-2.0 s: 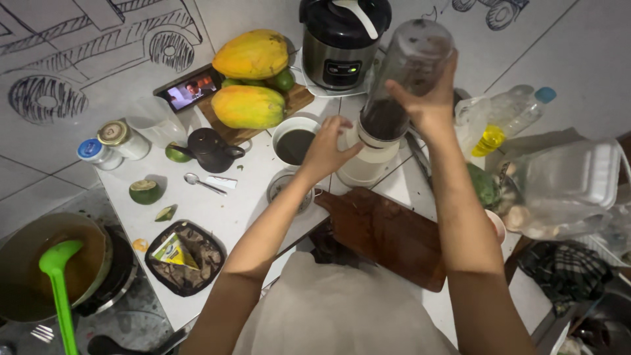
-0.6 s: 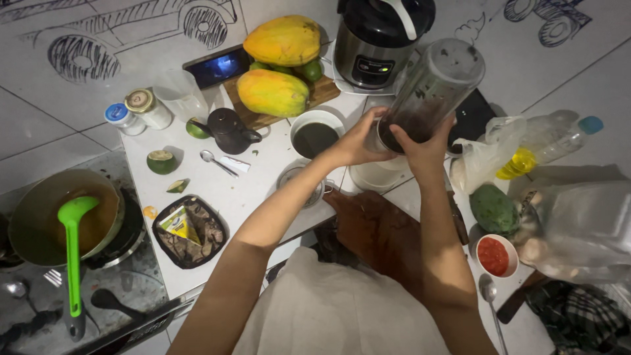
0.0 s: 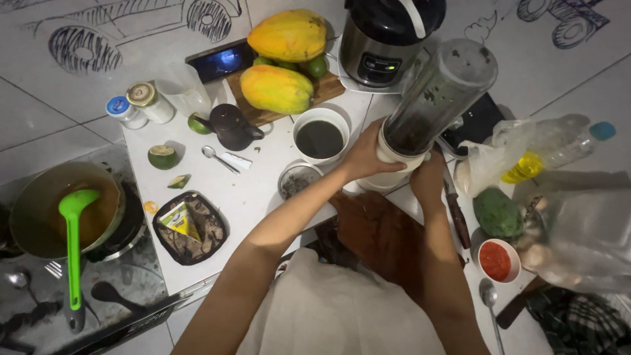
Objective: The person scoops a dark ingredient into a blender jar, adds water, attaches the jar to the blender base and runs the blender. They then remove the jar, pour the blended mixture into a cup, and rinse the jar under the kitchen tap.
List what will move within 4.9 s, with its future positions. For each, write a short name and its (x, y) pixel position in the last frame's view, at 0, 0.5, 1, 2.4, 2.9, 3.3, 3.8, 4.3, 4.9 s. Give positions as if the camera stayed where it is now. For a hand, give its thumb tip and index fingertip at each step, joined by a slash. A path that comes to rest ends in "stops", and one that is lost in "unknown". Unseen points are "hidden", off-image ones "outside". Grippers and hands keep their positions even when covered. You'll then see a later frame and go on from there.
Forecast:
grey blender pull cord: hidden hidden (436, 165) hidden hidden (434, 159) (428, 169) (423, 178) hidden
left hand: (404, 167)/(388, 113) (403, 164)/(390, 116) (402, 168)/(391, 116) (395, 163)/(387, 113) (394, 158)/(385, 110) (394, 161)/(384, 112) stops
right hand: (419, 163)/(419, 148) (409, 178)/(410, 178) (453, 189)/(444, 179) (452, 130)/(450, 124) (407, 175)/(409, 168) (448, 171)/(443, 165) (408, 143)/(410, 133) (432, 197)/(428, 191) (421, 114)/(424, 106)

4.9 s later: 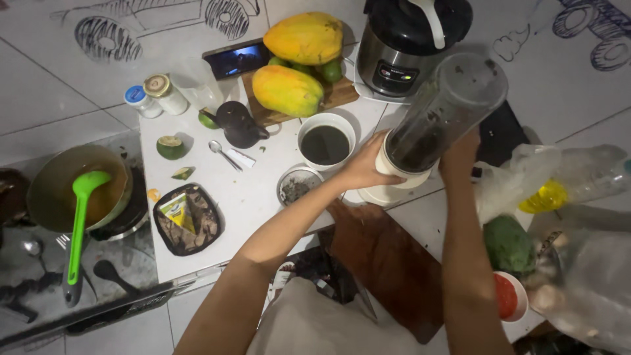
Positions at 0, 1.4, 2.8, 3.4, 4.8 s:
right hand: (437, 133)/(440, 125) (433, 141)/(435, 140) (417, 191)/(423, 193) (461, 165)/(468, 158) (457, 127)/(463, 125)

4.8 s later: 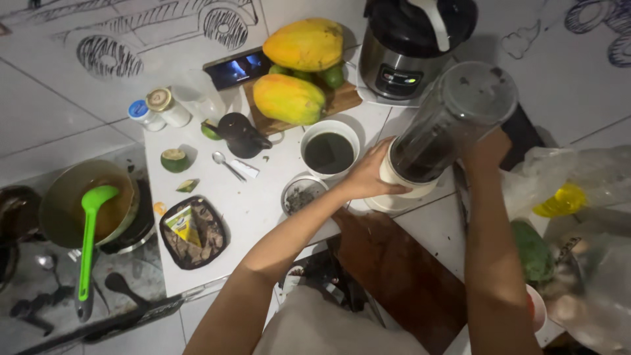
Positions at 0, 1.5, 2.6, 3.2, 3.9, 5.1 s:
right hand: (461, 136)/(467, 133) (435, 152)/(439, 152) (451, 140)/(455, 137) (426, 226)/(431, 224) (449, 130)/(452, 129) (465, 131)/(471, 129)

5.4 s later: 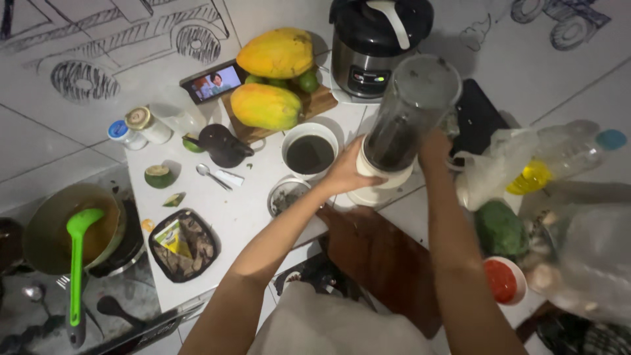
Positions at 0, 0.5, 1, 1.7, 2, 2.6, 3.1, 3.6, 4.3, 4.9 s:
grey blender pull cord: hidden hidden (430, 180) (437, 166) (441, 160) (427, 181) (422, 193) (418, 203) hidden hidden
left hand: (383, 181)/(372, 132) (388, 187)/(376, 140) (387, 188)/(376, 135) (386, 192)/(377, 138) (387, 192)/(378, 140) (389, 193)/(384, 143) (383, 190)/(375, 140) stops
right hand: (416, 137)/(420, 137) (406, 209)/(410, 211) (448, 185)/(439, 176) (446, 150)/(444, 148) (443, 176)/(440, 173) (425, 181)/(435, 187) (412, 141)/(417, 142) (435, 199)/(427, 203) (413, 159)/(416, 156) (467, 117)/(458, 124)

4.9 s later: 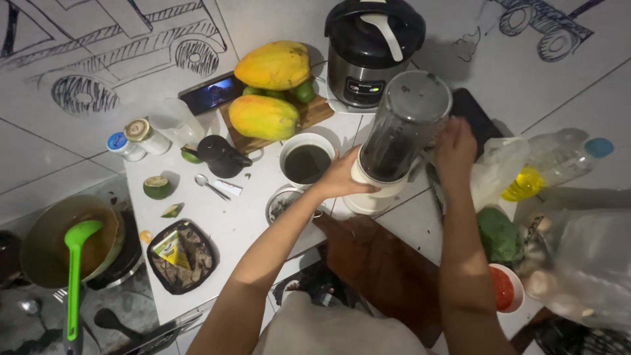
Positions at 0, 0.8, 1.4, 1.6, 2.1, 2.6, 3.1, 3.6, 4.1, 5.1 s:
grey blender pull cord: hidden (419, 194) (412, 189) (410, 188) (410, 194) (409, 201) (423, 152) (405, 189) (420, 148) hidden
right hand: (454, 121)/(446, 128) (438, 180)/(433, 188) (405, 176)/(411, 171) (416, 198)/(417, 199) (434, 106)/(438, 103) (417, 201)/(417, 199) (456, 110)/(452, 114) (412, 193)/(415, 196) (451, 99)/(446, 105) (446, 105)/(442, 110)

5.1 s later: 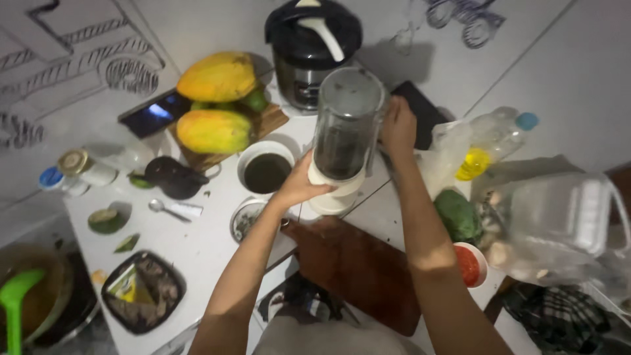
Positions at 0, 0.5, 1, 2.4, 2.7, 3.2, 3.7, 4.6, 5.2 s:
grey blender pull cord: hidden hidden (378, 151) hidden (384, 196) hidden hidden hidden hidden
left hand: (334, 188)/(324, 145) (333, 181)/(323, 139) (338, 185)/(329, 141) (339, 183)/(327, 140) (342, 187)/(330, 143) (337, 186)/(326, 143) (242, 157)/(234, 147) (180, 118)/(159, 110) (191, 113)/(165, 113)
right hand: (394, 100)/(391, 105) (369, 184)/(371, 185) (404, 97)/(401, 103) (376, 167)/(375, 162) (398, 184)/(393, 193) (387, 102)/(385, 104) (395, 143)/(398, 138) (432, 174)/(424, 159) (423, 170)/(425, 152)

